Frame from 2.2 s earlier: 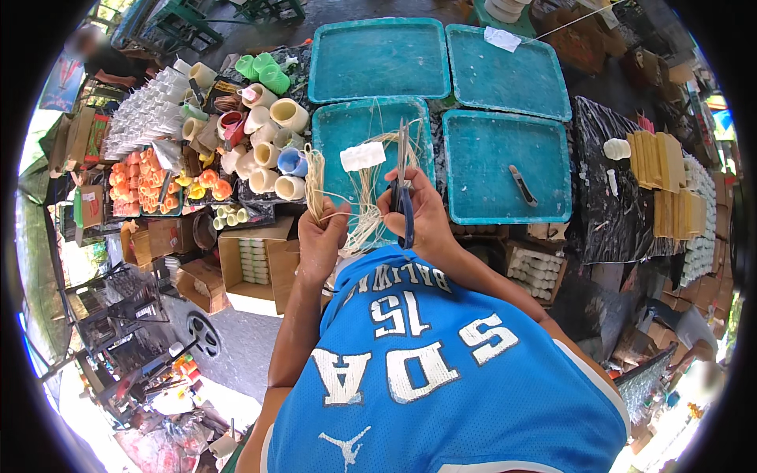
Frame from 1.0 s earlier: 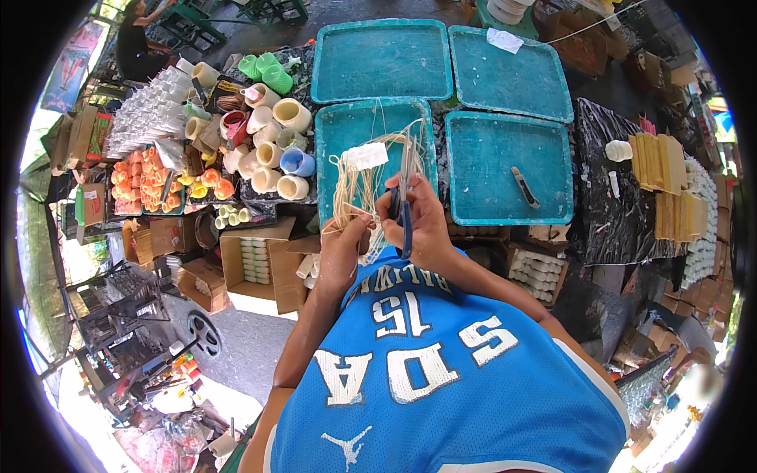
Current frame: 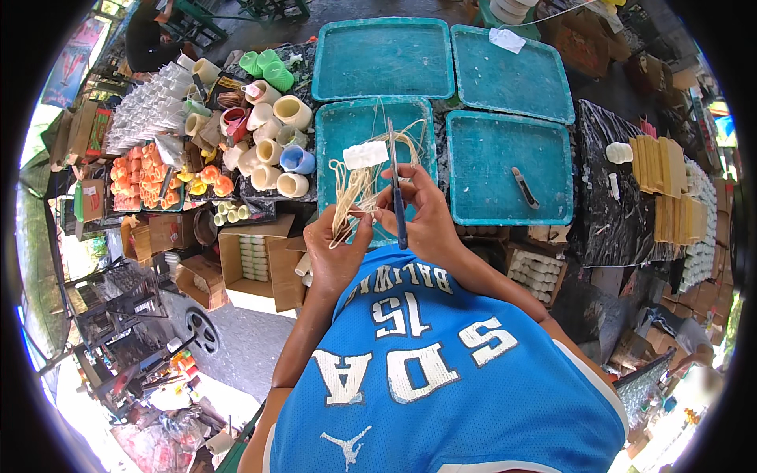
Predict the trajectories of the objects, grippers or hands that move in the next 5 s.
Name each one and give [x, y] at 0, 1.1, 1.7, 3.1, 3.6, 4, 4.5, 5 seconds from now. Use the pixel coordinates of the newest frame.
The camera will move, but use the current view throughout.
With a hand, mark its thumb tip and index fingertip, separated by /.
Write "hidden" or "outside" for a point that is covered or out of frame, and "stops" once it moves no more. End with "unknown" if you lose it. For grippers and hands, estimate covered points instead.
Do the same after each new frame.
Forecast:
blue-handled scissors: [395, 184] [394, 183] [392, 181] [391, 186] [389, 191] [402, 182] [430, 165] [459, 150]
bundle of cream wick strings: [355, 192] [355, 191] [351, 191] [355, 190] [357, 194] [356, 191] [371, 193] [376, 186]
left hand: [367, 217]/[364, 213] [370, 218]/[367, 210] [361, 209]/[365, 211] [361, 214]/[364, 212] [353, 219]/[363, 229] [352, 215]/[352, 230] [365, 220]/[354, 230] [360, 215]/[355, 222]
right hand: [376, 217]/[385, 175] [376, 222]/[384, 180] [378, 217]/[380, 178] [377, 222]/[376, 184] [376, 230]/[373, 190] [392, 209]/[381, 179] [415, 184]/[412, 155] [432, 163]/[446, 138]

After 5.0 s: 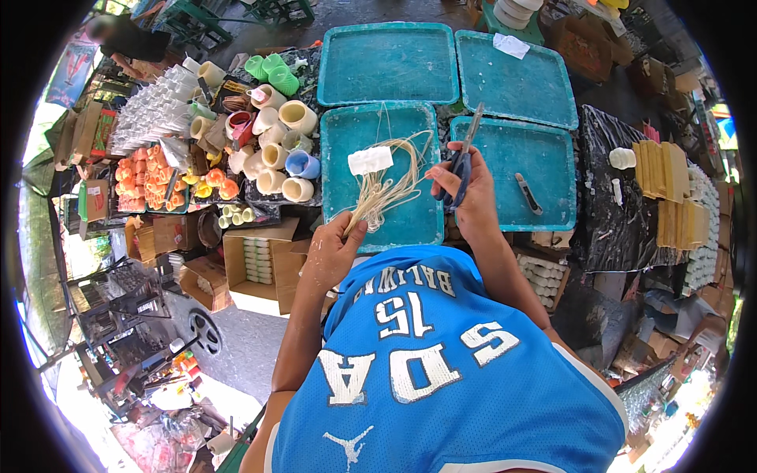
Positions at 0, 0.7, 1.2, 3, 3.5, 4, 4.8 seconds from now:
blue-handled scissors: [462, 157] [358, 230] [376, 208] [514, 174] stops
bundle of cream wick strings: [381, 193] [341, 224] [338, 222] hidden hidden hidden [283, 174]
white ridged wax block: [370, 161] [370, 161] [370, 161] [370, 161] [391, 224] [415, 153] [415, 153]
left hand: [365, 221]/[359, 228] [276, 189]/[285, 184] [214, 195]/[228, 194] unknown
right hand: [436, 171]/[450, 145] [357, 254]/[350, 218] [395, 205]/[398, 180] [365, 182]/[409, 155] [396, 225]/[406, 223] [387, 121]/[418, 98] [455, 189]/[476, 200]

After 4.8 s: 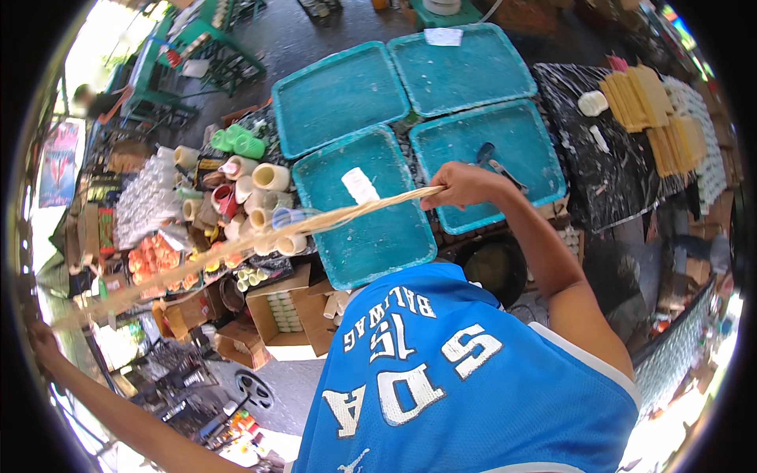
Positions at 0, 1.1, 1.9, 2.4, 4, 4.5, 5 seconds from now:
bundle of cream wick strings: [266, 239] [420, 220] [404, 212] [392, 223] [397, 215] [399, 199] [387, 189]
left hand: [74, 332]/[75, 328] [404, 217]/[413, 207] [391, 219]/[404, 224] [395, 232]/[382, 233] [385, 223]/[384, 233] [381, 211]/[371, 225] [363, 198]/[370, 214]
right hand: [419, 205]/[446, 207] [431, 240]/[454, 216] [422, 216]/[426, 191] [412, 189]/[405, 176] [412, 176]/[406, 205] [435, 160]/[418, 183] [400, 191]/[389, 185]

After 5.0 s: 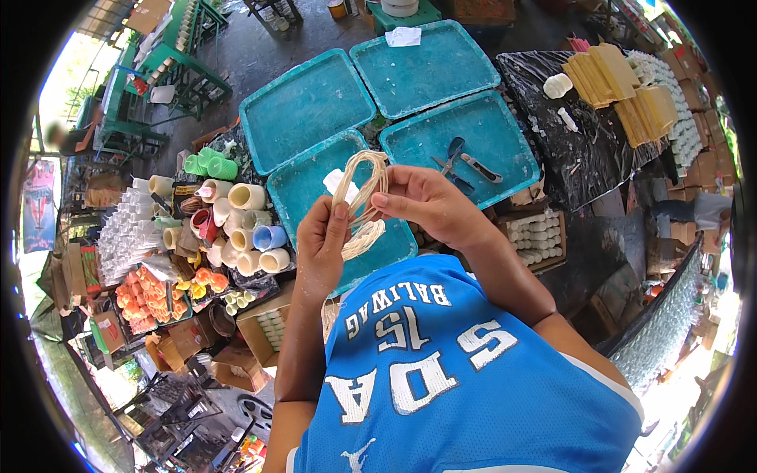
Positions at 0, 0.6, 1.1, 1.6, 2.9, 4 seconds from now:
bundle of cream wick strings: [363, 193] [362, 202] [363, 202] [371, 201] [372, 185] [382, 176]
left hand: [340, 205]/[349, 220] [345, 218]/[345, 216] [351, 218]/[347, 218] [350, 221]/[358, 234] [371, 211]/[368, 221] [289, 311]/[286, 317]
right hand: [376, 193]/[364, 188] [384, 176]/[376, 186] [372, 199]/[370, 206] [407, 168]/[395, 192] [408, 117]/[399, 163] outside

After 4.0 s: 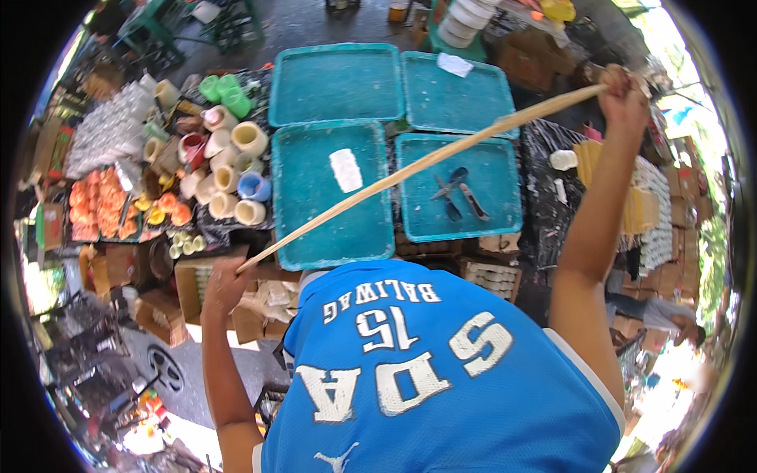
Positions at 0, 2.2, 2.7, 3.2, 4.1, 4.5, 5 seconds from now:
bundle of cream wick strings: [420, 164] [392, 98] [392, 141] [364, 181] [455, 230] [440, 202] [425, 201]
left hand: [252, 267]/[245, 273] [347, 163]/[354, 187] [244, 257]/[236, 276] [210, 271]/[209, 284] [238, 310]/[232, 306] [216, 285]/[219, 304] [212, 312]/[215, 328]
right hand: [631, 71]/[632, 81] outside unknown

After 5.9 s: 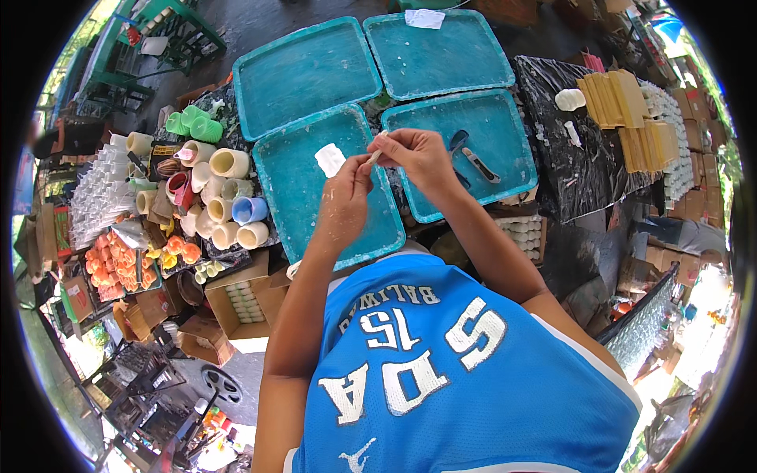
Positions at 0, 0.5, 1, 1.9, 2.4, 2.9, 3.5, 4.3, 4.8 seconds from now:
blue-handled scissors: [457, 151] [457, 151] [450, 160] [376, 221] [370, 220] [369, 226] [367, 228] [362, 236] [361, 240]
bundle of cream wick strings: [370, 160] [334, 221] [326, 220] [334, 208] [344, 211] [337, 209] [336, 212] [351, 222] [346, 230]
left hand: [370, 164]/[374, 166] [330, 224]/[335, 236] [322, 224]/[329, 234] [332, 213]/[341, 218] [341, 217]/[349, 223] [333, 215]/[343, 219] [333, 218]/[344, 222] [350, 234]/[354, 240] [346, 238]/[346, 243]
right hand: [378, 136]/[372, 149] [446, 181]/[451, 162] [464, 174]/[452, 148] [390, 202]/[363, 236] [382, 201]/[357, 234] [376, 208]/[356, 242] [373, 211]/[356, 243] [366, 222]/[353, 241] [358, 232]/[353, 249]

